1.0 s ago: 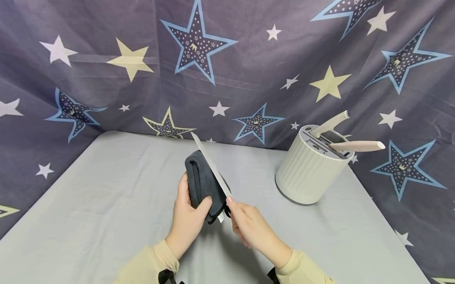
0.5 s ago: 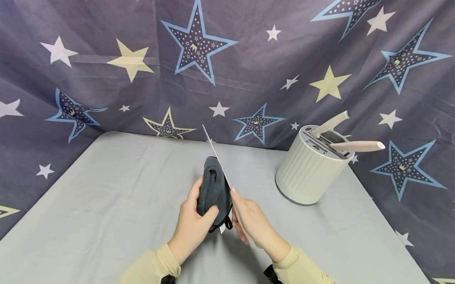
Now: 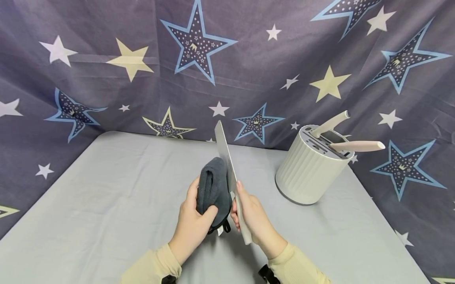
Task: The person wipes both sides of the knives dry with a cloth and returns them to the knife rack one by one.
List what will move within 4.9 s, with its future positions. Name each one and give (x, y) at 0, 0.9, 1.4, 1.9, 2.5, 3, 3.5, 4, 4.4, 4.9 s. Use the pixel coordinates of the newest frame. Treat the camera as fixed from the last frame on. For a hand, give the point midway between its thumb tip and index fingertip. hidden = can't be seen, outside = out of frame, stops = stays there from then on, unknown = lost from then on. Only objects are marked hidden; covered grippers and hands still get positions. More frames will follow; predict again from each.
white cleaver knife: (231, 174) (231, 160) hidden hidden (249, 167) (248, 167) (246, 167) (243, 161) (244, 161) (249, 167)
dark gray cloth: (215, 193) (231, 188) (233, 189) (238, 196) (243, 212) (245, 209) (245, 206) (239, 193) (241, 192) (245, 208)
left hand: (204, 189) (221, 193) (222, 196) (226, 203) (231, 215) (233, 214) (232, 209) (226, 194) (228, 196) (231, 210)

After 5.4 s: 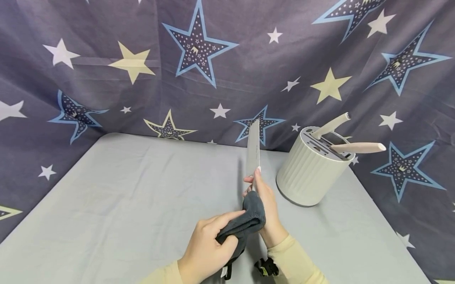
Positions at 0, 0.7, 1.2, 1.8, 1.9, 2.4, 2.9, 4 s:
white cleaver knife: (253, 168) (250, 170) (246, 171) (241, 168) (241, 168) (242, 164) (245, 169) (239, 161)
dark gray cloth: (244, 223) (231, 223) (226, 217) (222, 213) (222, 213) (221, 212) (221, 206) (227, 192)
left hand: (234, 220) (222, 214) (215, 209) (208, 206) (208, 206) (208, 205) (208, 198) (220, 186)
right hand: (244, 174) (238, 184) (244, 186) (242, 183) (241, 183) (238, 182) (235, 182) (227, 181)

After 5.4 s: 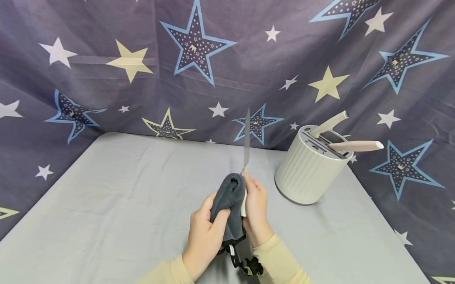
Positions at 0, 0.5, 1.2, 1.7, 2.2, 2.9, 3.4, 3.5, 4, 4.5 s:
white cleaver knife: (246, 160) (248, 161) (235, 170) (236, 174) (237, 173) (244, 165) (246, 157) (246, 155) (245, 154) (253, 146)
dark gray cloth: (230, 207) (231, 215) (219, 205) (213, 194) (214, 196) (226, 210) (230, 216) (232, 218) (229, 218) (222, 217)
left hand: (222, 198) (223, 205) (210, 195) (202, 185) (204, 188) (216, 197) (221, 201) (223, 203) (219, 204) (214, 193)
right hand: (237, 178) (239, 178) (223, 187) (220, 195) (224, 193) (233, 179) (238, 175) (239, 174) (246, 167) (254, 160)

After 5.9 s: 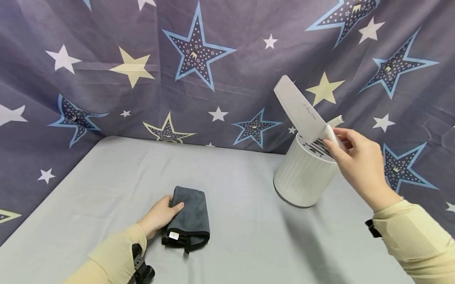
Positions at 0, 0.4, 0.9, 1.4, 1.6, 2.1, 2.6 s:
white cleaver knife: (315, 128) (344, 128) (362, 139) (371, 142) (374, 144) (348, 141) (334, 144)
right hand: (321, 136) (353, 133) (380, 137) (389, 137) (387, 135) (358, 128) (333, 137)

